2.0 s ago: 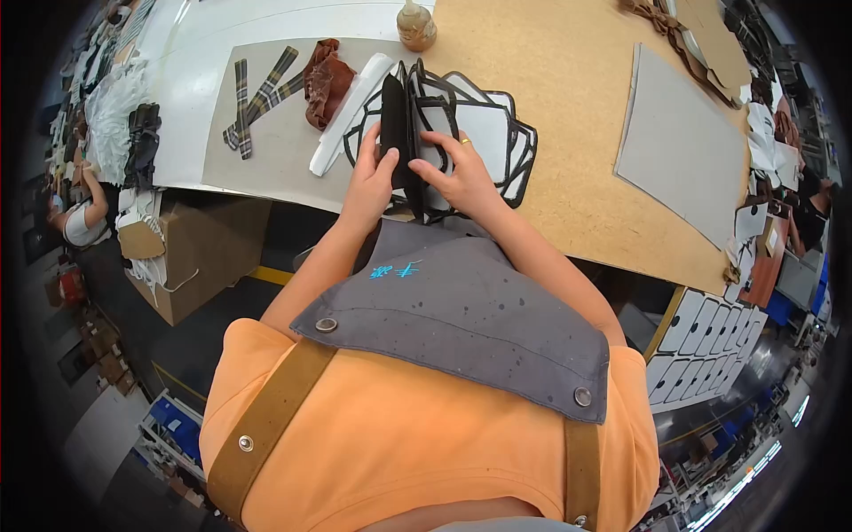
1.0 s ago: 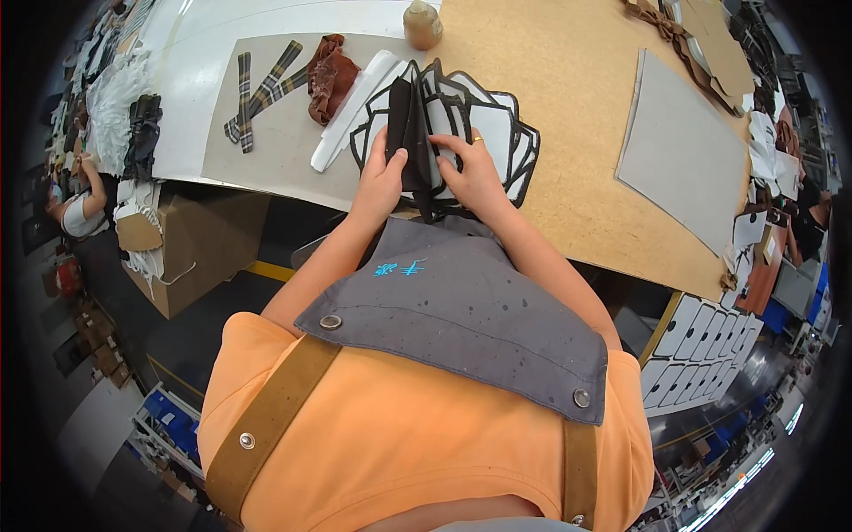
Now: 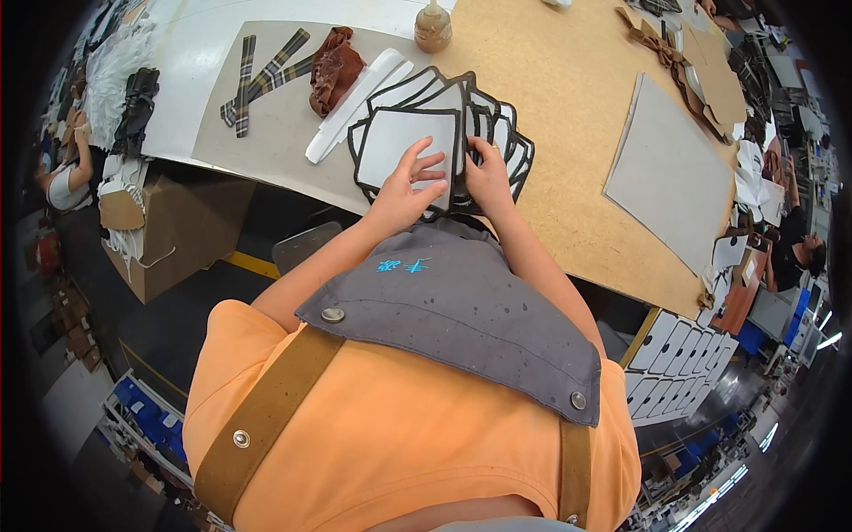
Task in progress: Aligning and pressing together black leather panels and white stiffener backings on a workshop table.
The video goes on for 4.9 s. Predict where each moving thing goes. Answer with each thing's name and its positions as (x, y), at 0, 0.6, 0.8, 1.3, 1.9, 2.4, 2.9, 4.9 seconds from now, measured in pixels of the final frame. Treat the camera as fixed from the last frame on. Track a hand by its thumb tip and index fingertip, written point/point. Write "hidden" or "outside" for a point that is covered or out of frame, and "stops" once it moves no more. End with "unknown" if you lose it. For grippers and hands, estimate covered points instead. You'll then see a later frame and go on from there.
black leather panel with grey backing: hidden hidden hidden hidden (729, 254) (729, 254) (729, 254) (671, 227)
white stiffener with black edges: (406, 149) (434, 157) (442, 161) (429, 159) stops
left hand: (442, 186)/(429, 139) (454, 228)/(467, 211) (446, 220)/(456, 211) (476, 163)/(492, 140) (475, 185)/(486, 154) (508, 247)/(528, 235) (596, 228)/(607, 222) (649, 218)/(648, 207)
right hand: (456, 151)/(460, 143) (497, 162)/(485, 155) (519, 186)/(511, 181) (484, 180)/(481, 179) (522, 280)/(516, 273) (577, 299)/(572, 294) (653, 294)/(645, 289) (701, 291)/(709, 296)

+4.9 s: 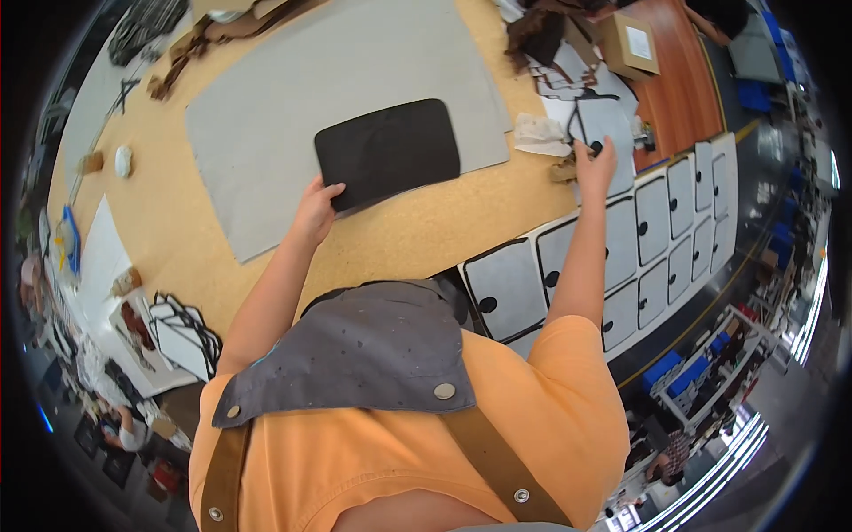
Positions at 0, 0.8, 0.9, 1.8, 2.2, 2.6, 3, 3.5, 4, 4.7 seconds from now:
black leather panel with grey backing: (603, 138) (614, 132) (612, 116) (597, 158) (581, 184) (666, 167) (343, 122) (294, 283) (252, 340) (238, 289)
black leather panel with grey backing: (387, 153) (310, 170) (284, 176) (267, 217) (245, 223) stops
black leather panel with grey backing: hidden hidden hidden hidden hidden hidden (402, 65) (339, 207) (259, 224) (192, 243)
small cardboard box with white label: (628, 47) (628, 47) (628, 47) (628, 47) (628, 47) (644, 86) (645, 65) (635, 57) stops
left hand: (342, 184)/(344, 166) (255, 187)/(255, 159) (233, 196)/(232, 166) (276, 180)/(276, 147) (560, 151)/(551, 140) (632, 117)/(630, 92) (248, 126)/(246, 70) (309, 265)/(317, 230) (278, 317)/(276, 292) (184, 225)/(186, 214)
right hand: (581, 142)/(604, 134) (578, 129)/(580, 121) (607, 129)/(607, 121) (605, 166)/(596, 146) (572, 161)/(582, 144) (602, 109)/(619, 91) (634, 83)/(651, 77) (388, 179)/(371, 142) (284, 299)/(276, 287) (315, 273)/(318, 260)

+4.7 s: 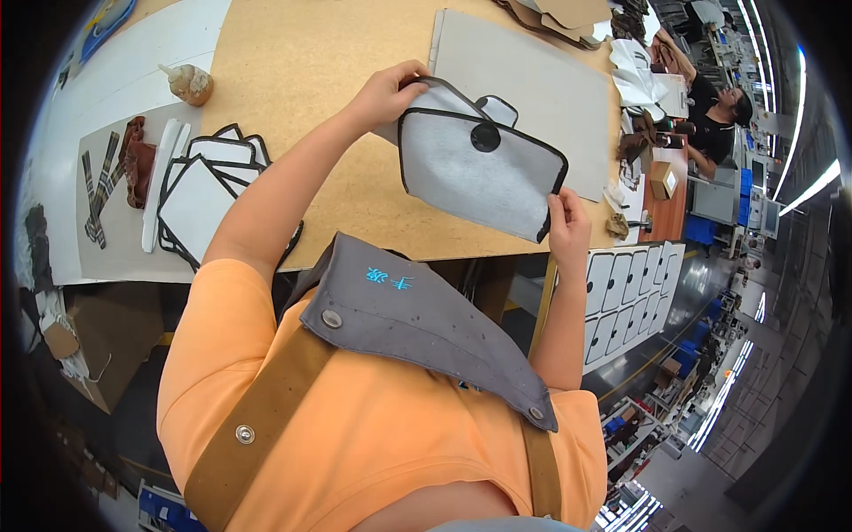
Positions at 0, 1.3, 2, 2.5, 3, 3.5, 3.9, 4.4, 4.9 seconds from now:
black leather panel with grey backing: (479, 173) (407, 199) (426, 198) (527, 231) (416, 250) (400, 213) (401, 205) stops
black leather panel with grey backing: (433, 101) (355, 94) stops
white stiffener with black edges: (197, 210) (197, 210) (211, 213) (400, 130) (384, 247) stops
left hand: (409, 80)/(411, 74) (376, 197)/(392, 201) (249, 248)/(244, 228) (323, 192)/(344, 188) (382, 222)/(387, 203) (345, 190)/(348, 190) (347, 190)/(341, 177) (351, 188)/(351, 174) (354, 189)/(352, 170)
right hand: (558, 200)/(558, 194) (445, 164)/(423, 153) (457, 197)/(456, 179) (549, 247)/(560, 223) (468, 260)/(449, 230) (456, 199)/(453, 190) (457, 192)/(455, 184) (461, 194)/(457, 185) (465, 195)/(461, 187)

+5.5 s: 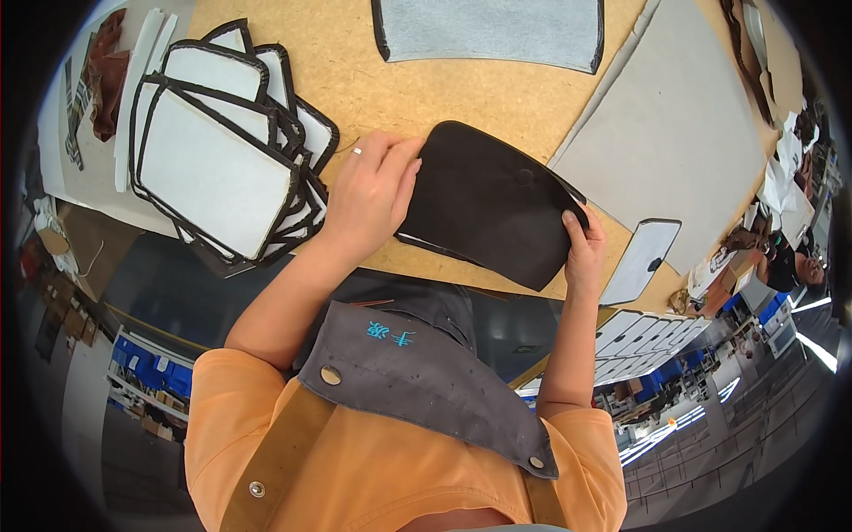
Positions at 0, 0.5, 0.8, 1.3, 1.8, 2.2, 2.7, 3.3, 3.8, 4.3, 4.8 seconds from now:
left hand: (412, 167)/(424, 137) (427, 182)/(451, 144) (437, 177)/(464, 141) (461, 194)/(492, 158) (483, 212)/(520, 181) (490, 210)/(528, 185) (497, 204)/(536, 183) (505, 204)/(545, 185) (516, 214)/(549, 199) (515, 208)/(554, 200) (521, 217)/(553, 199)
right hand: (566, 214)/(566, 200) (561, 216)/(559, 205) (561, 207)/(557, 197) (556, 204)/(551, 197) (547, 202)/(545, 196) (548, 201)/(543, 195) (558, 216)/(543, 228) (554, 210)/(541, 227) (554, 206)/(539, 222) (521, 237)/(502, 244) (513, 226)/(497, 231)

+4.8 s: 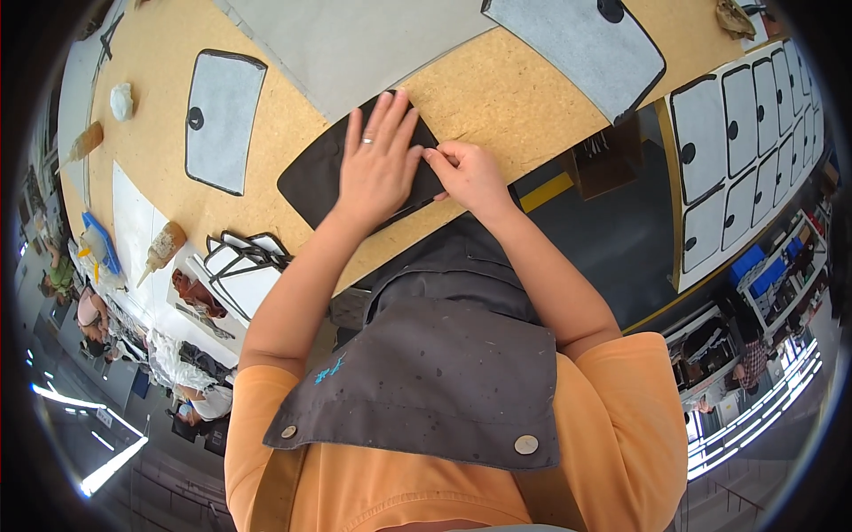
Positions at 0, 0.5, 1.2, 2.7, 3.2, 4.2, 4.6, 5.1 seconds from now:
black leather panel with grey backing: (365, 165) (371, 168) (373, 165) (355, 172) (342, 227) (361, 189) (350, 195) (331, 266)
white stiffener with black edges: hidden hidden hidden (378, 226) (362, 241) (336, 153) (287, 164) (278, 246)
left hand: (411, 147)/(413, 107) (360, 159)/(344, 122) (324, 221)/(309, 200) (321, 122)/(323, 87) (282, 255)/(263, 253) (321, 224)/(286, 210) (320, 200)/(317, 181) (320, 279)/(322, 272)
right hand: (427, 155)/(430, 168) (443, 145)/(443, 160) (468, 128)/(468, 141) (418, 145)/(438, 149) (366, 252)/(368, 263) (411, 144)/(404, 137) (399, 179)/(404, 144) (361, 255)/(363, 251)

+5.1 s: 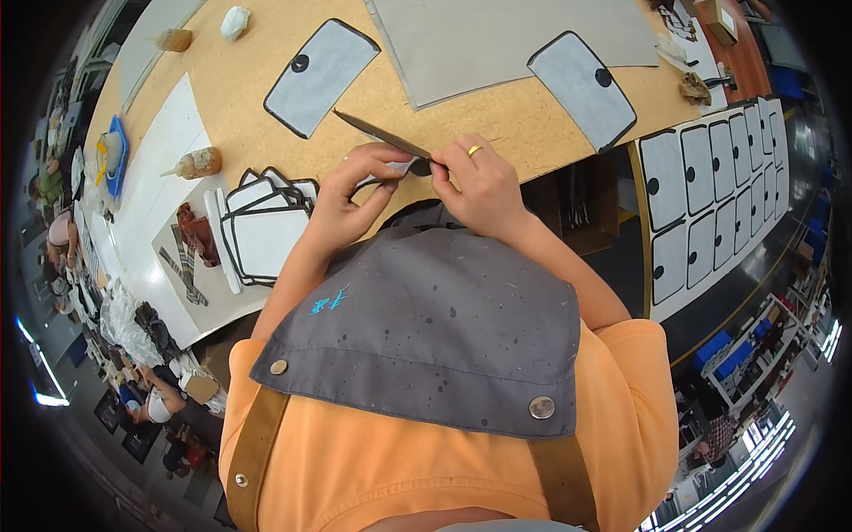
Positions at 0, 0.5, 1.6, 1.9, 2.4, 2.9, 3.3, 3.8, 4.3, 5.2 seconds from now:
black leather panel with grey backing: (410, 168) (425, 184) (438, 152) (439, 167) (439, 191) (430, 188) (430, 188) (430, 188) (429, 189) (444, 193)
white stiffener with black edges: (381, 136) (392, 127) hidden hidden (432, 157) (412, 155) (411, 154) (411, 155) (410, 155) (434, 155)
left hand: (391, 183)/(401, 171) (409, 180)/(420, 168) (376, 145)/(380, 133) (377, 166)/(381, 154) (388, 192)/(387, 182) (384, 186)/(377, 178) (382, 186)/(383, 170) (384, 188)/(385, 166) (389, 197)/(392, 170) (414, 198)/(412, 170)
right hand: (438, 165)/(444, 158) (445, 166)/(451, 161) (493, 134)/(493, 129) (490, 148)/(491, 144) (484, 187)/(483, 167) (427, 165)/(435, 163) (429, 164)/(437, 161) (428, 164)/(436, 162) (426, 164)/(435, 163) (454, 167)/(478, 163)

